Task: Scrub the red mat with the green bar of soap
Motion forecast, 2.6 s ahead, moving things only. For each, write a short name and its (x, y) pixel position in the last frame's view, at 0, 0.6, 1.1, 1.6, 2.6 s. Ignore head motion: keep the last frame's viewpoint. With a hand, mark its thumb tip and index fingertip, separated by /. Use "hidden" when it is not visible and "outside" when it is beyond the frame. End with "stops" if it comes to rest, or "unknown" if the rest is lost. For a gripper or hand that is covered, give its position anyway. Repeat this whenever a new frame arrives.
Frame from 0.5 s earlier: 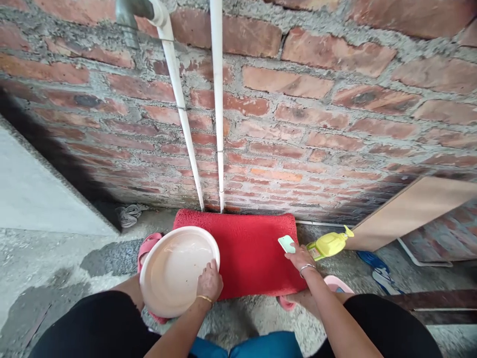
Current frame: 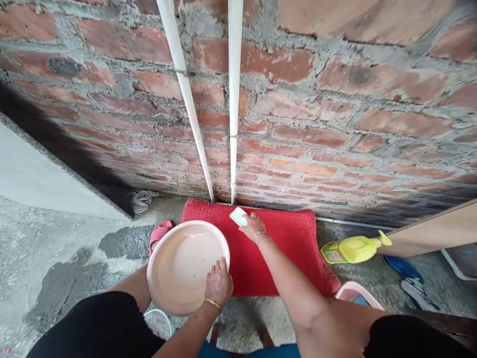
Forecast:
green bar of soap: (239, 217) (288, 220) (279, 213) (282, 237) hidden
right hand: (242, 228)/(243, 217) (286, 228)/(292, 221) (278, 221)/(282, 214) (280, 247)/(285, 237) unknown

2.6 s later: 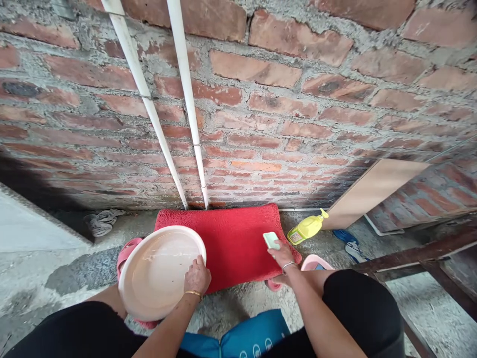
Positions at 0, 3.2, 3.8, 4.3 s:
green bar of soap: hidden (278, 274) (259, 270) (237, 283)
left hand: (203, 269)/(201, 259) (206, 281)/(201, 276) (206, 281)/(200, 275) unknown

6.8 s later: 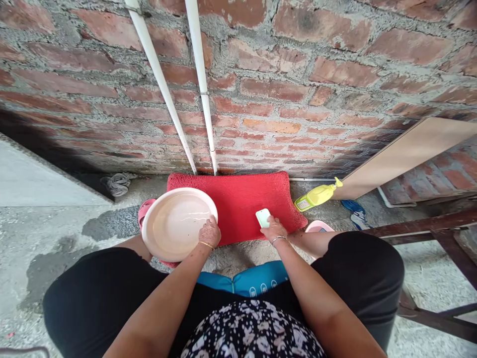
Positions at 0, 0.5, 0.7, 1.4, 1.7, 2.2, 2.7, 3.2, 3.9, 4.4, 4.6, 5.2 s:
green bar of soap: (264, 219) (276, 218) (263, 218) (277, 219) (282, 219) (283, 219) (274, 217) (237, 223) (239, 213) (245, 212) (237, 211) (254, 203)
right hand: (264, 230)/(269, 221) (271, 227)/(278, 222) (263, 229)/(268, 222) (273, 229)/(280, 224) (276, 227)/(284, 224) (276, 226)/(284, 223) (268, 227)/(275, 222) (240, 235)/(242, 225) (240, 225)/(243, 216) (244, 224)/(248, 216) (239, 222)/(241, 214) (253, 213)/(257, 207)

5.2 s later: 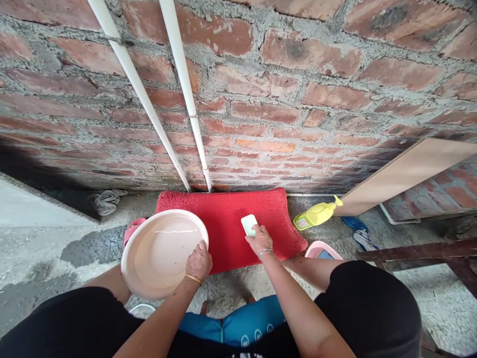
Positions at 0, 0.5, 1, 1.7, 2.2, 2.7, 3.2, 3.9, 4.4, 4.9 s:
green bar of soap: (250, 225) (283, 228) (244, 218) (236, 221) (244, 213) (275, 214) (287, 214) (219, 219) (230, 215) (246, 217)
right hand: (248, 236)/(253, 229) (275, 234)/(282, 231) (243, 230)/(248, 222) (236, 233)/(240, 224) (243, 225)/(246, 216) (270, 220)/(277, 218) (278, 218)/(286, 217) (219, 231)/(223, 222) (230, 226)/(234, 218) unknown

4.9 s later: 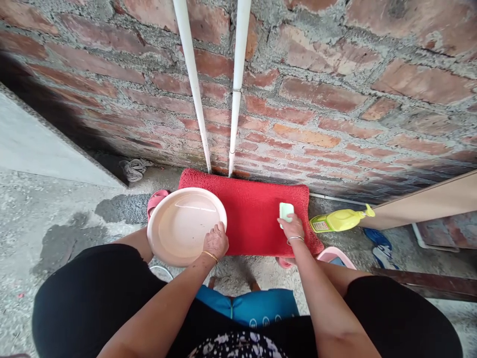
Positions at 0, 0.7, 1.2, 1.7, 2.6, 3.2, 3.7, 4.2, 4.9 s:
green bar of soap: (264, 207) (287, 214) (236, 227) (251, 229) (259, 232) (258, 233) (258, 233) (260, 236) (258, 237)
left hand: (223, 235)/(221, 227) (223, 235)/(222, 227) (224, 235)/(222, 226) (227, 232)/(222, 226) (230, 236)/(223, 226) (212, 268)/(209, 252) (201, 317)/(205, 300) (188, 311)/(186, 300) (186, 320)/(187, 303)

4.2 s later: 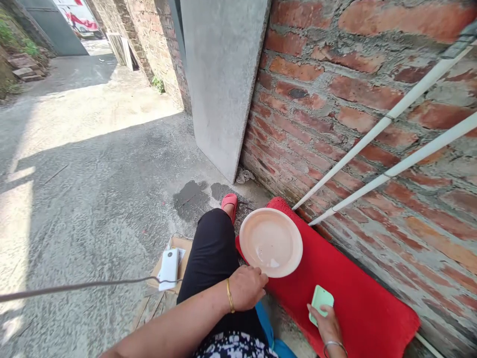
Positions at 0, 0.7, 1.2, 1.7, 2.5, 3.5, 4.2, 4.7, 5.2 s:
green bar of soap: (321, 303) (320, 303) (321, 304) (301, 282) (316, 300) (305, 286) (304, 286) (304, 286) (313, 288)
left hand: (264, 294)/(262, 285) (264, 299)/(264, 288) (283, 293)/(280, 292) unknown
right hand: (310, 302)/(320, 308) (310, 301)/(319, 307) (310, 302)/(319, 309) (294, 290)/(302, 286) (310, 312)/(318, 305) (299, 294)/(307, 289) (298, 295)/(307, 291) (299, 294)/(307, 290) (308, 298)/(316, 294)

